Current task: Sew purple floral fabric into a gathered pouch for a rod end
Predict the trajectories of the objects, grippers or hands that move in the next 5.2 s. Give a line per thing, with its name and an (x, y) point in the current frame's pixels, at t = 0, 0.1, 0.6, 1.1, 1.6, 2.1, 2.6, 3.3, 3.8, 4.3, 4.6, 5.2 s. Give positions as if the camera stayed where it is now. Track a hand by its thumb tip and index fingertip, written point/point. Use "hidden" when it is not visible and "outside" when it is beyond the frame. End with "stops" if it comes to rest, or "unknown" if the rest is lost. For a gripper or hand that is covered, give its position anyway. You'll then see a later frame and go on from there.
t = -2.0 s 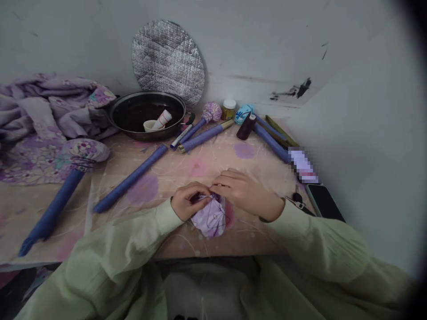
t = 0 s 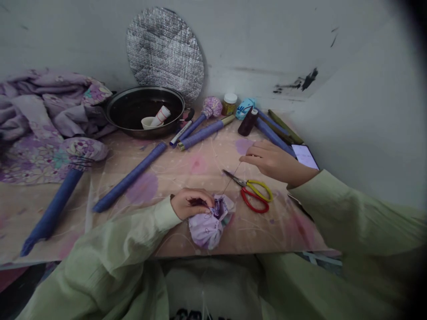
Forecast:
purple floral fabric pouch: (210, 223) (211, 224) (210, 227) (210, 224) (210, 216) (208, 201) (212, 199) (212, 191) (213, 190) (211, 190) (211, 190) (208, 189)
sewing needle with thread: (240, 163) (243, 160) (256, 154) (252, 153) (248, 157) hidden hidden hidden hidden hidden hidden (264, 173)
left hand: (212, 213)/(211, 210) (212, 213)/(212, 210) (211, 211)/(211, 208) (210, 208)/(210, 206) (209, 200)/(209, 197) (209, 185)/(210, 181) (206, 195)/(201, 192) (207, 184)/(207, 174) (208, 177)/(208, 172) (206, 173)/(207, 170) (212, 179)/(207, 170) (206, 175)/(205, 170)
right hand: (253, 158)/(241, 163) (257, 155)/(245, 160) (268, 150)/(258, 155) (259, 153)/(254, 155) (256, 147)/(257, 143) (223, 188)/(219, 186) (217, 185)/(214, 187) (225, 173)/(225, 177) (227, 169)/(226, 174) (227, 175)/(224, 177) (227, 175)/(227, 178) (287, 158)/(288, 160)

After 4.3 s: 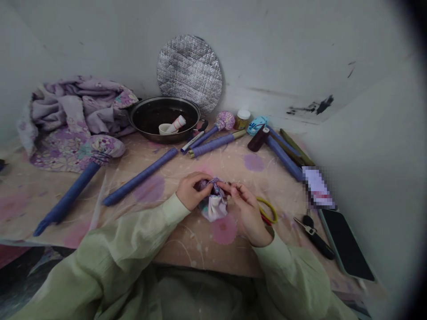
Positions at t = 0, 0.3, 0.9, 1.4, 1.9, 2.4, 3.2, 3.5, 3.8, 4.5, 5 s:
purple floral fabric pouch: (215, 201) (216, 201) (212, 200) (210, 202) (210, 205) (209, 206) (207, 205) (208, 203) (208, 201) (207, 203) (208, 206)
sewing needle with thread: hidden hidden (270, 192) (263, 201) (218, 193) (218, 193) (218, 195) (218, 195) (219, 195) (220, 193) hidden
left hand: (213, 184)/(214, 181) (218, 190)/(214, 180) (212, 185)/(212, 180) (213, 188)/(211, 183) (215, 191)/(212, 185) (214, 192)/(212, 187) (213, 194)/(215, 192) (213, 195)/(216, 193) (213, 196)/(216, 194) (210, 190)/(209, 186) (212, 192)/(212, 190)
right hand: (232, 189)/(229, 190) (233, 188)/(232, 191) (296, 181)/(297, 183) (278, 193)/(276, 191) (220, 197)/(216, 198) (219, 196)/(215, 199) (220, 198)/(216, 203) (220, 198)/(220, 209) (220, 198)/(219, 210) (222, 194)/(219, 197) (223, 195)/(219, 199)

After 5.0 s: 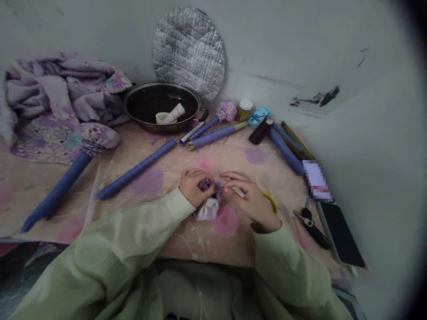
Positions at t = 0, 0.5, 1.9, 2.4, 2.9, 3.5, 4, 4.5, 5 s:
purple floral fabric pouch: (209, 200) (220, 192) (231, 189) (229, 190) (215, 185) (210, 184) (213, 186) stops
sewing needle with thread: hidden hidden hidden hidden (269, 173) (244, 179) (222, 183) stops
left hand: (213, 186)/(213, 183) (226, 174)/(226, 170) (242, 177)/(238, 170) (235, 175)/(234, 171) (221, 173)/(219, 173) (215, 175)/(215, 176) (219, 180)/(217, 179) stops
right hand: (226, 189)/(222, 193) (234, 177)/(228, 177) (248, 174)/(241, 173) (243, 176)/(237, 174) (296, 165)/(293, 168) (269, 172)/(265, 175) (226, 188)/(221, 187) stops

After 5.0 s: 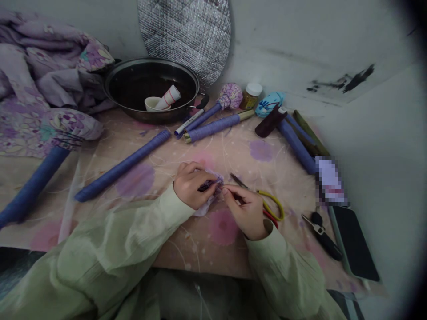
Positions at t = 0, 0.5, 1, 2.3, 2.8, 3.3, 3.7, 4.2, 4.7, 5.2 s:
purple floral fabric pouch: (212, 190) (213, 184) (214, 183) (216, 189) (216, 191) (215, 188) (215, 189) (215, 187) (212, 179) (209, 176)
left hand: (219, 182)/(215, 181) (220, 183)/(222, 183) (219, 185)/(223, 185) (220, 184)/(217, 182) (221, 184)/(217, 178) (217, 185)/(216, 181) (217, 185)/(216, 183) (220, 187)/(219, 186) (221, 189)/(223, 189) (220, 189)/(220, 190)
right hand: (225, 191)/(220, 190) (227, 191)/(221, 192) (227, 191)/(224, 202) (230, 190)/(226, 193) (230, 191)/(226, 191) (227, 189)/(225, 191) (229, 193)/(226, 196) (231, 193)/(224, 197) (230, 193)/(225, 193) (230, 196)/(228, 196)

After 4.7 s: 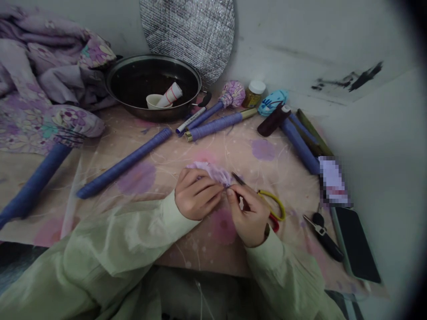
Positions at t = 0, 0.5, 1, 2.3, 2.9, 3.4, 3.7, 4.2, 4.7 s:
purple floral fabric pouch: (213, 178) (211, 175) (213, 175) (218, 187) (219, 191) stops
sewing needle with thread: (228, 187) (227, 189) (229, 189) (232, 180) hidden hidden hidden hidden hidden
right hand: (231, 193)/(227, 192) (231, 196)/(229, 195) (231, 195)/(227, 194) (238, 186)/(233, 184) (228, 184)/(229, 188) (228, 187)/(227, 189) (228, 186)/(227, 188) (228, 187)/(226, 184) (230, 187)/(229, 185)

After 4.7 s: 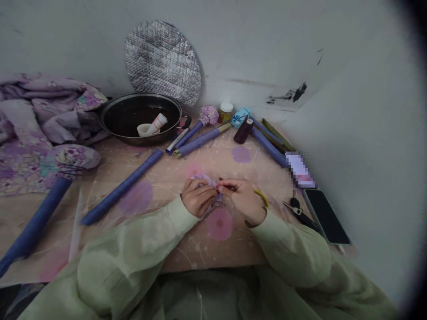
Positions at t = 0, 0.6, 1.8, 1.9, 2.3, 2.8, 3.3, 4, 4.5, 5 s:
sewing needle with thread: hidden (220, 180) hidden hidden hidden hidden hidden hidden (225, 173) (227, 165)
left hand: (215, 196)/(217, 194) (212, 192)/(212, 191) (210, 188)/(208, 188) (210, 188)/(208, 189) (212, 191)/(212, 191) (212, 192)/(214, 192) (212, 192)/(214, 192) (213, 194)/(214, 194) (214, 196)/(212, 196) (211, 198)/(214, 194)
right hand: (217, 188)/(216, 187) (225, 181)/(223, 181) (205, 213)/(190, 218) (200, 215)/(194, 219) (215, 187)/(213, 188) (216, 186)/(214, 193) (215, 186)/(212, 193) (214, 183)/(217, 191) (232, 160)/(231, 169) (235, 150)/(236, 153)

